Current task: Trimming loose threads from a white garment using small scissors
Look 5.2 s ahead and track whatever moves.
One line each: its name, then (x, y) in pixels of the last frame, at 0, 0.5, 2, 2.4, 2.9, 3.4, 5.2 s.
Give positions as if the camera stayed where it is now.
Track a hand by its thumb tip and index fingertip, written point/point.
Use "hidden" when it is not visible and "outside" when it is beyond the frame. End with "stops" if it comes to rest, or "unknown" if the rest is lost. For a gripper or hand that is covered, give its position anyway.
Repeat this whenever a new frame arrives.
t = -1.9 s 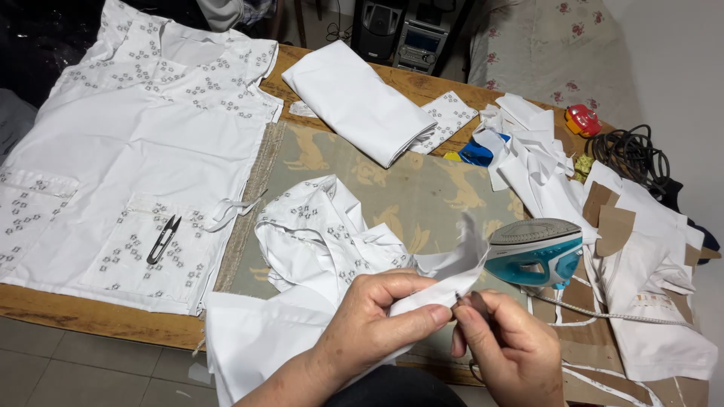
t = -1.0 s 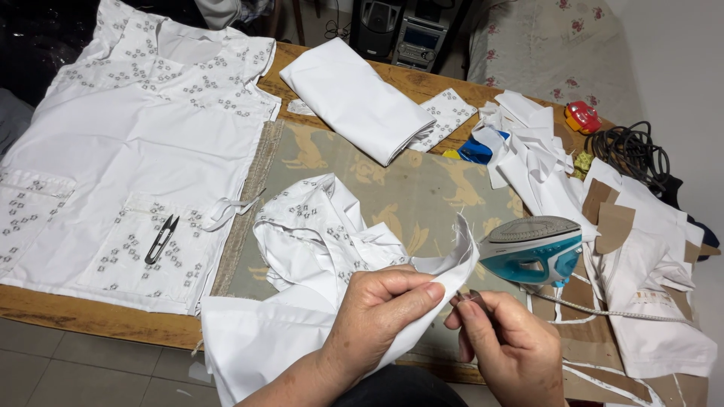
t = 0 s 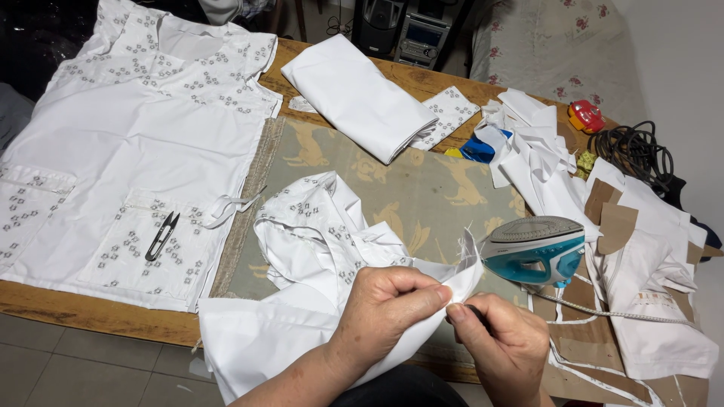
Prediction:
white garment with floral trim: (320, 288) (316, 289) (310, 290) (312, 290) (304, 289) (306, 288) (326, 217)
small dark metal scissors: (480, 318) hidden (497, 256) (506, 302) (453, 304) (453, 302) (457, 347)
left hand: (449, 293)/(444, 306) (429, 268)/(431, 273) (422, 272)/(420, 286) (421, 297)/(415, 294) (425, 295)/(431, 305) (431, 300)/(438, 292) (506, 49)/outside
right hand: (455, 307)/(458, 320) (463, 363)/(454, 368) (502, 247)/(501, 249) (489, 258)/(494, 247) (449, 307)/(433, 328) (448, 306)/(436, 310) (352, 377)/(404, 380)

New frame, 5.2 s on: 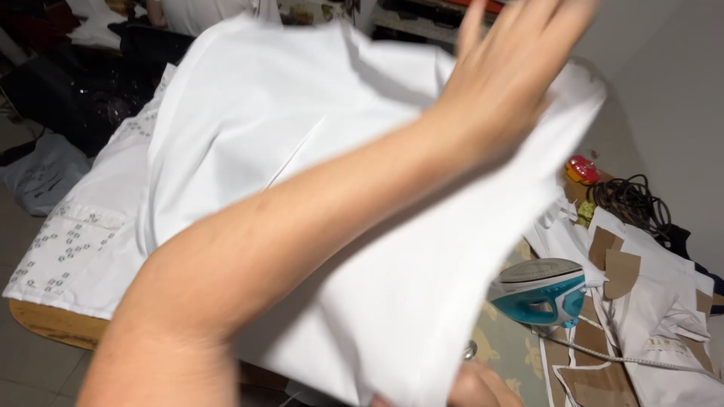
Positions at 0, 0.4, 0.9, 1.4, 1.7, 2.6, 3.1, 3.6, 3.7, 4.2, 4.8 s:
white garment with floral trim: (362, 237) (254, 269) (270, 286) (395, 269) (395, 282) (348, 273) (346, 278) (351, 277) (350, 275) (354, 276) (367, 279)
small dark metal scissors: (471, 354) (392, 357) (499, 363) (581, 368) (621, 370) hidden hidden hidden (473, 335) (483, 337) (479, 367)
left hand: (499, 114)/(541, 46) (364, 321)/(344, 271) (290, 341)/(281, 309) (290, 245)/(300, 231) (347, 264)/(357, 274) (377, 324)/(370, 297) (378, 325)/(387, 297) (381, 321)/(395, 288) (377, 318)/(392, 286) (387, 303)/(397, 306) (422, 337)/(423, 339)
right hand: (379, 380)/(425, 385) (362, 316)/(363, 306) (375, 268)/(368, 258) (609, 304)/(611, 316) (607, 315)/(611, 325) (475, 363)/(457, 347) (418, 395)/(408, 379) (426, 315)/(424, 318) (455, 301)/(449, 308) (454, 310)/(451, 312) (429, 373)/(419, 377)

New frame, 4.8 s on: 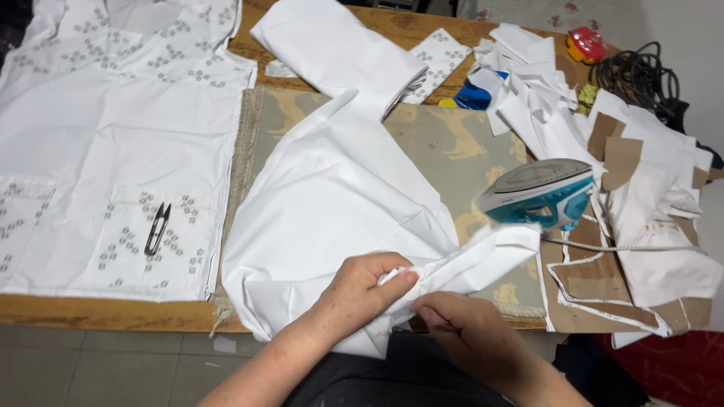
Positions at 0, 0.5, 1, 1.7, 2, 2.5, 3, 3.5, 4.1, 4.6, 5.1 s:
white garment with floral trim: (345, 226) (350, 232) (341, 227) (329, 232) (318, 230) (320, 231) (320, 230) (320, 228) (322, 227) (326, 224) (326, 222)
small dark metal scissors: (479, 305) (477, 326) (484, 301) (494, 265) (466, 290) (423, 328) (443, 288) (445, 287) (435, 283) (449, 284) (448, 282)
left hand: (414, 282)/(415, 282) (414, 283)/(400, 315) (401, 258)/(391, 283) (379, 268)/(373, 280) (368, 255)/(376, 272) (391, 285)/(397, 271) (401, 284)/(398, 275) (404, 283)/(401, 272) (407, 281)/(408, 273) (402, 277)/(405, 272) (400, 275)/(408, 266)
right hand: (426, 315)/(416, 319) (408, 325)/(403, 330) (440, 344)/(424, 316) (450, 275)/(453, 271) (480, 257)/(479, 219) (431, 320)/(413, 327) (429, 290)/(431, 279) (431, 288)/(433, 279) (421, 283)/(423, 276) (433, 281)/(434, 275) (432, 278)/(435, 273)

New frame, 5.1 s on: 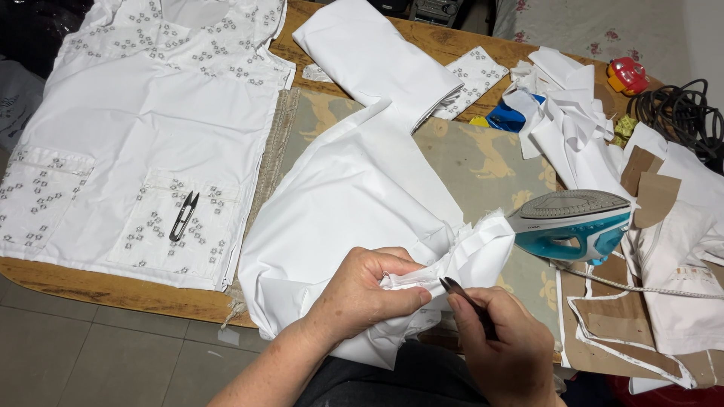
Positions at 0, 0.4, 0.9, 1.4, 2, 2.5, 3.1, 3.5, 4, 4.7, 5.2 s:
small dark metal scissors: (475, 308) (475, 308) (477, 307) (478, 306) (479, 306) (479, 302) (464, 291) (484, 305) (484, 303) (470, 298) (479, 302)
left hand: (428, 295)/(436, 287) (429, 295)/(436, 286) (428, 294)/(436, 286) (430, 295)/(437, 286) (431, 294)/(436, 287) (433, 294)/(434, 290) (440, 288)/(441, 290) (438, 283)/(445, 287) (441, 280)/(450, 283) (445, 280)/(442, 289) (439, 282)/(439, 282)

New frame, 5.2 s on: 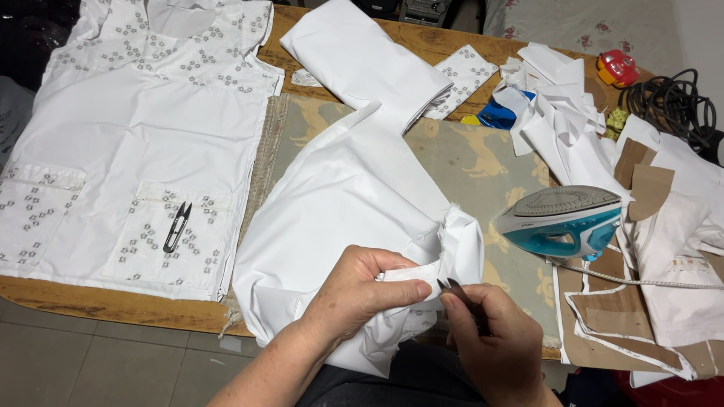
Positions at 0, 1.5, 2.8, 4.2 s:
small dark metal scissors: (472, 306) (453, 293) (472, 307) (479, 302)
left hand: (429, 289)/(430, 289) (432, 279)/(436, 287) (433, 286)/(436, 284) (429, 281)/(444, 278)

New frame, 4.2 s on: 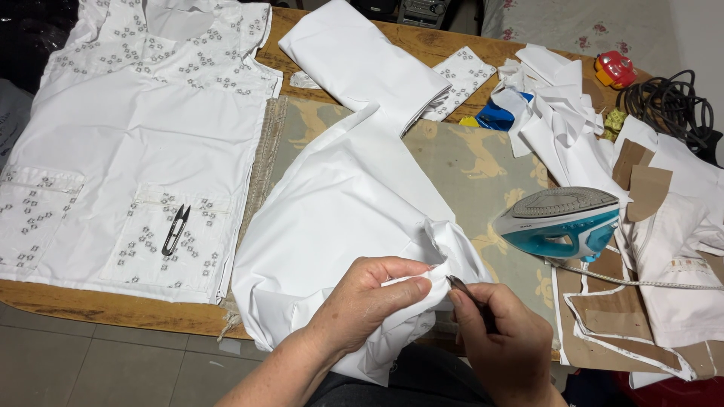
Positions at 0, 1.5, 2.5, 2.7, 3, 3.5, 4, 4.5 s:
left hand: (428, 284)/(443, 280) (427, 286)/(445, 280) (431, 281)/(441, 282) (396, 242)/(444, 285) (367, 235)/(451, 284) (370, 236)/(455, 281) (371, 236)/(457, 281) (431, 290)/(453, 282)

